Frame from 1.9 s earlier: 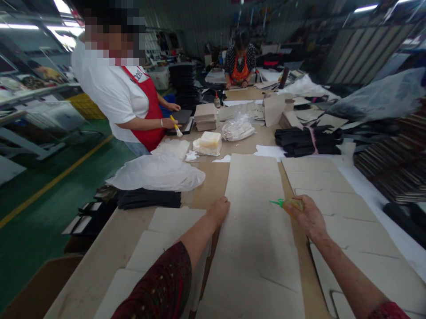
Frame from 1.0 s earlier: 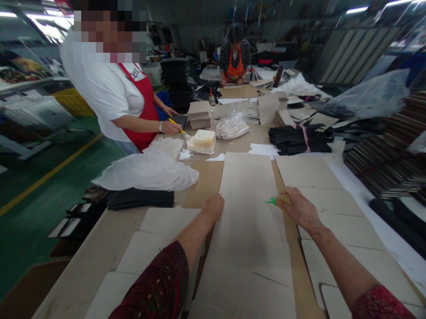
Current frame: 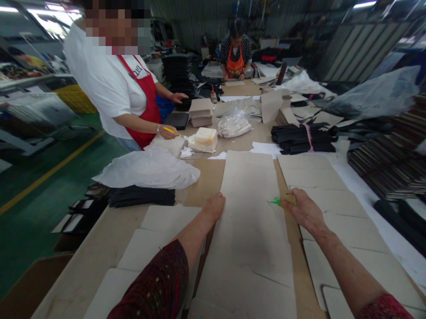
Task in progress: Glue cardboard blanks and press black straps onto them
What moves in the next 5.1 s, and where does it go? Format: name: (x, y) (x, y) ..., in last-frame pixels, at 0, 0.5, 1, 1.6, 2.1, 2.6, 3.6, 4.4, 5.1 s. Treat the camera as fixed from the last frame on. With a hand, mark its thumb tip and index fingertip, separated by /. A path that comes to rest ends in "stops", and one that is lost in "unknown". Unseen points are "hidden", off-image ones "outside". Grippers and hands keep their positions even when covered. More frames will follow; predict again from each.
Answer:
glue bottle with green nozzle: (287, 201) (250, 193) (243, 190) (248, 188) (280, 177) (277, 177) (266, 172) (242, 169) (259, 165)
left hand: (222, 207)/(224, 204) (221, 204)/(224, 205) (221, 204)/(225, 203) (220, 203)/(224, 201) (220, 209)/(225, 197) stops
right hand: (283, 200)/(288, 198) (247, 193)/(251, 190) (241, 190)/(243, 189) (246, 188)/(251, 186) (276, 176)/(281, 174) (274, 176)/(277, 173) (262, 172)/(266, 170) (240, 169)/(241, 167) (256, 164)/(260, 163)

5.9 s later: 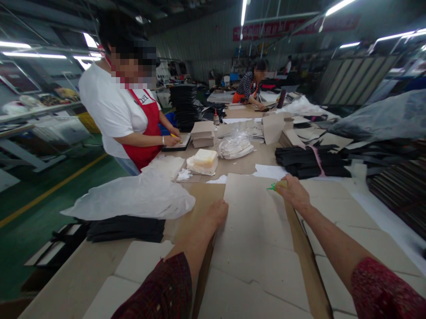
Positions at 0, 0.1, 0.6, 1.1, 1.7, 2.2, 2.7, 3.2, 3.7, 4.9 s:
glue bottle with green nozzle: (282, 185) (282, 185) (281, 184) (280, 183) (249, 181) (242, 179) (245, 179) (333, 295) hidden hidden
right hand: (279, 185)/(282, 183) (278, 185)/(281, 183) (279, 184)/(281, 181) (276, 183)/(280, 181) (246, 182)/(250, 179) (240, 179)/(241, 177) (243, 180)/(246, 177) unknown

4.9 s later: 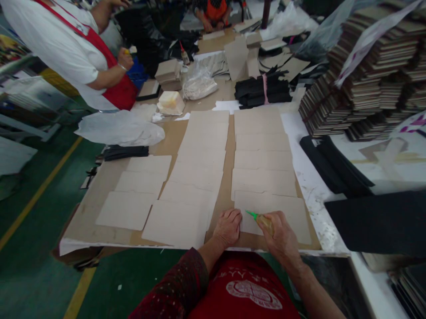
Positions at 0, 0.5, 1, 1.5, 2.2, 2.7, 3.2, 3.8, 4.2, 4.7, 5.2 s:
glue bottle with green nozzle: (265, 223) (265, 219) (264, 221) (263, 219) (304, 223) (319, 234) (317, 232) (317, 231) (309, 207) (298, 193) (300, 194)
left hand: (239, 225)/(244, 216) (239, 225)/(244, 217) (239, 225)/(244, 216) (239, 225)/(244, 216) (234, 222)/(242, 214) (235, 205)/(241, 197) stops
right hand: (264, 222)/(263, 219) (263, 218)/(263, 217) (261, 220)/(263, 218) (261, 219)/(261, 216) (303, 220)/(310, 219) (312, 231)/(321, 230) (310, 228)/(314, 226) (310, 227)/(318, 227) (307, 208)/(316, 206) (292, 191)/(298, 189) (293, 191)/(300, 190)

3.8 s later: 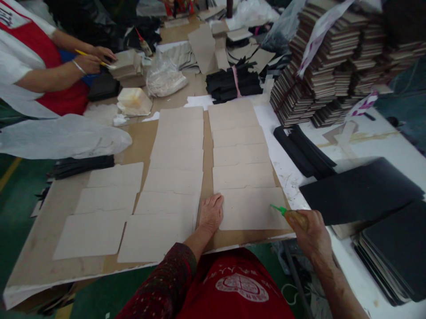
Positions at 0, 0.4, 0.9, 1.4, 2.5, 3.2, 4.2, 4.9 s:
glue bottle with green nozzle: (295, 218) (286, 197) (275, 184) (277, 185) (237, 186) (239, 186) (235, 162) (236, 159)
left hand: (218, 207)/(224, 198) (218, 207)/(223, 196) (218, 208)/(223, 197) (219, 207)/(224, 197) (220, 208)/(224, 198) (220, 208)/(224, 198) (214, 182)/(218, 176) (218, 173)/(221, 167)
right hand: (288, 216)/(295, 214) (284, 198)/(292, 195) (270, 184)/(275, 181) (271, 184)/(277, 182) (233, 186)/(235, 184) (235, 185)/(237, 183) (230, 162)/(235, 160) (232, 158)/(235, 157)

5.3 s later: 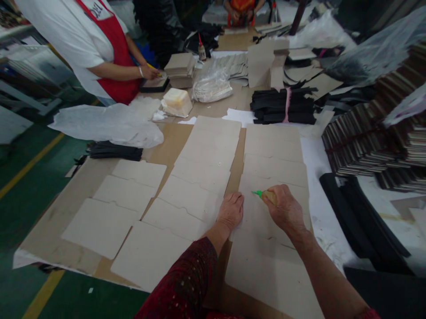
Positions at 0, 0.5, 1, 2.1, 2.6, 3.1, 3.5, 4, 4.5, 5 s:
glue bottle with green nozzle: (269, 197) (278, 207) (322, 217) (318, 215) (318, 187) (313, 178) (317, 180) (322, 178) (282, 171) (272, 167)
left hand: (241, 205)/(246, 198) (240, 205)/(246, 198) (239, 205)/(246, 197) (239, 205)/(245, 197) (238, 204)/(246, 197) (238, 204)/(245, 197) (238, 204)/(245, 197) (238, 203)/(245, 197) (248, 180)/(254, 174) (247, 180)/(252, 175)
right hand: (265, 196)/(269, 194) (272, 204)/(278, 202) (317, 214)/(326, 213) (311, 211)/(317, 212) (313, 184)/(320, 184) (309, 176)/(315, 176) (311, 177)/(317, 177) (316, 177)/(323, 176) (278, 171)/(282, 168) (269, 167)/(271, 166)

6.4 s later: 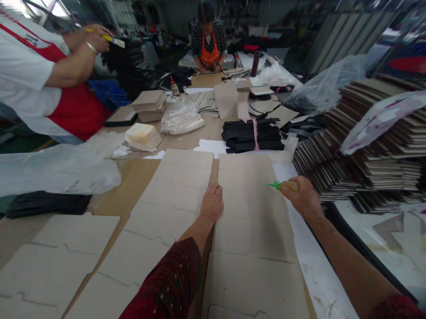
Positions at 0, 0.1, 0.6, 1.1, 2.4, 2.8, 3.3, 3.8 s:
glue bottle with green nozzle: (288, 186) (286, 186) (282, 181) (281, 181) (241, 178) (241, 179) (276, 161) (271, 160)
right hand: (283, 186)/(290, 183) (282, 185)/(288, 182) (278, 180)/(282, 179) (277, 181)/(281, 180) (238, 177)/(240, 174) (237, 180)/(240, 177) (272, 160)/(278, 158) (267, 160)/(271, 158)

